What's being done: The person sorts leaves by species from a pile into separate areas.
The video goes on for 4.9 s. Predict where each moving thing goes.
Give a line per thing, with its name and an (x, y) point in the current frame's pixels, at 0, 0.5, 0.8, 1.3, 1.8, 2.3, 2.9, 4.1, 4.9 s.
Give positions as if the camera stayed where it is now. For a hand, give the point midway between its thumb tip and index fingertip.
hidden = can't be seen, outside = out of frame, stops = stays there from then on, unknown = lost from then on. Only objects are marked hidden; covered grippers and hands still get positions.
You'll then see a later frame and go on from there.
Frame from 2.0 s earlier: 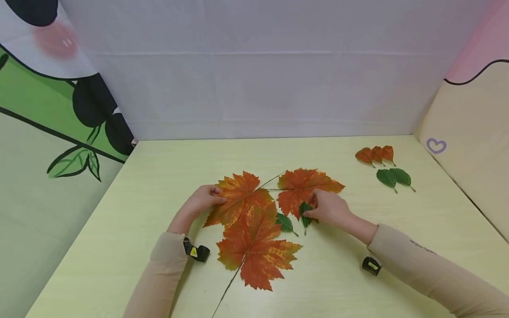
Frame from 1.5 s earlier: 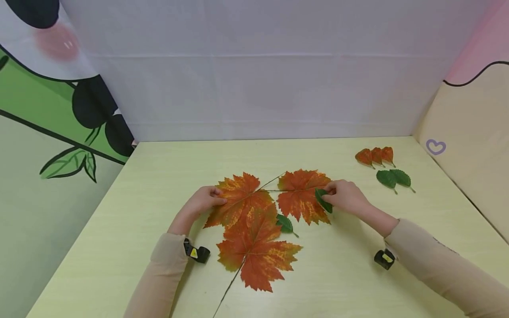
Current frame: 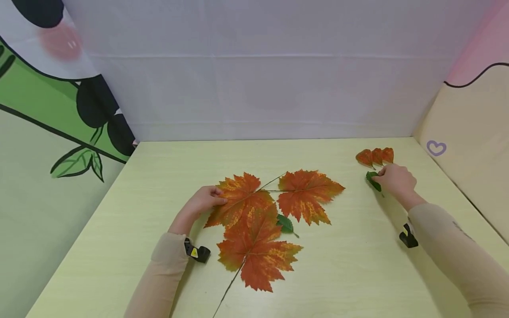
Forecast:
small round green leaf: (285, 224) (285, 224) (285, 224) (285, 224) (285, 224) (284, 222) (288, 219) (356, 181) (359, 182)
right hand: (367, 179) (368, 179) (361, 177) (327, 192) (293, 213) (279, 223) (283, 218) (353, 181) (358, 183)

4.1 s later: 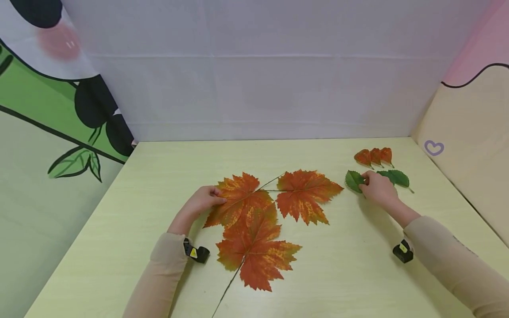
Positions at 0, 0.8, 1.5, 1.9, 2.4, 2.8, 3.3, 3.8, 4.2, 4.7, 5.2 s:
yellow-orange maple leaf: (239, 199) (238, 197) (237, 194) (237, 188) (232, 185) (230, 184) (212, 168) (197, 162) stops
left hand: (217, 199) (216, 196) (216, 192) (215, 185) (208, 176) (202, 174) (183, 148) (172, 140) (171, 143) (168, 143) (175, 143)
right hand: (352, 181) (357, 183) (321, 185) (314, 188) (317, 189) (320, 189) (321, 182) (319, 177) stops

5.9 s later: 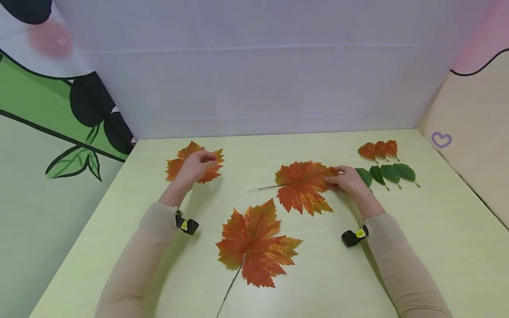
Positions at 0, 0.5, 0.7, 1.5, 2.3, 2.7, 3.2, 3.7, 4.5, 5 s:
large orange maple leaf: (256, 243) (256, 243) (256, 243) (255, 249) (243, 207) (243, 180) (243, 165) (246, 166) (252, 168) hidden
left hand: (210, 161) (237, 199) (245, 215) (247, 222) (233, 182) (229, 159) (229, 145) (225, 143) (235, 159) unknown

